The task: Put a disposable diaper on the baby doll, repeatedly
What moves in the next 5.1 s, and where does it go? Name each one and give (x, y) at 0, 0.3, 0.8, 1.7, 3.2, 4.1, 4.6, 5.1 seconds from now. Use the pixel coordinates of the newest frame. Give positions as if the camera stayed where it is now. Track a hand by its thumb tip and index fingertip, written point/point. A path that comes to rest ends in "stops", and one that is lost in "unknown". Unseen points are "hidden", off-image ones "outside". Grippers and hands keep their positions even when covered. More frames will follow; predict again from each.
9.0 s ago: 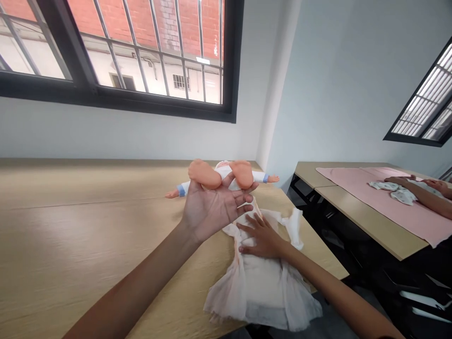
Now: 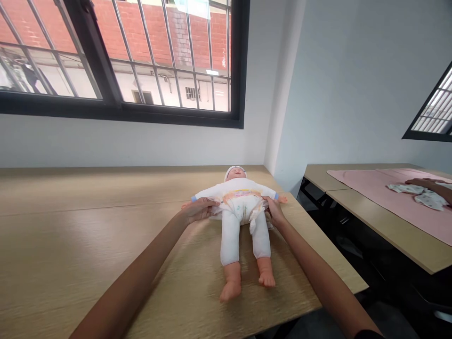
left hand: (221, 205)/(216, 205) (221, 205)/(215, 205) (218, 205)/(214, 203) (213, 195)/(212, 191) (245, 211)/(240, 192) stops
right hand: (263, 197)/(263, 198) (265, 198)/(264, 199) (271, 194)/(271, 196) (271, 187)/(270, 185) (248, 201)/(248, 189) (248, 202)/(248, 190) (249, 201)/(247, 189) (252, 199)/(248, 193)

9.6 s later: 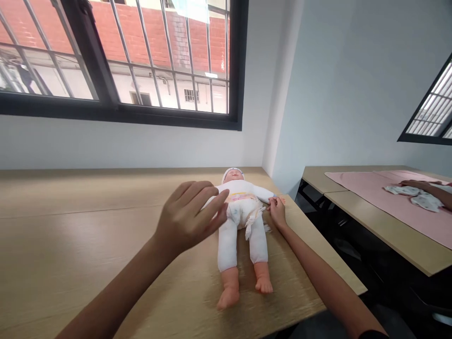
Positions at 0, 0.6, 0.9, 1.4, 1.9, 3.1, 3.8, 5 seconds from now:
white disposable diaper: (242, 209) (243, 207) (232, 203) (232, 205) (232, 208) (230, 209) (230, 208) (234, 207)
right hand: (271, 198)/(269, 201) (268, 198)/(268, 202) (261, 211)/(267, 217) (265, 219)/(265, 219) (267, 212)/(268, 206) (268, 212)/(266, 206) (270, 220)/(266, 210) (270, 198)/(274, 199)

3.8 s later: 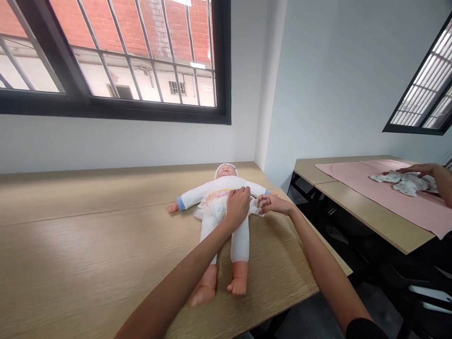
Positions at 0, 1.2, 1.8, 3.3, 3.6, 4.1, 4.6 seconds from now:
left hand: (248, 196)/(249, 198) (263, 214)/(254, 208) (257, 210)/(258, 211) (261, 212)/(249, 197) stops
right hand: (261, 214)/(256, 204) (261, 193)/(265, 193) (252, 193)/(260, 191) (255, 187)/(254, 189) (255, 188)/(255, 190) (255, 190)/(255, 192) (254, 191)/(253, 193)

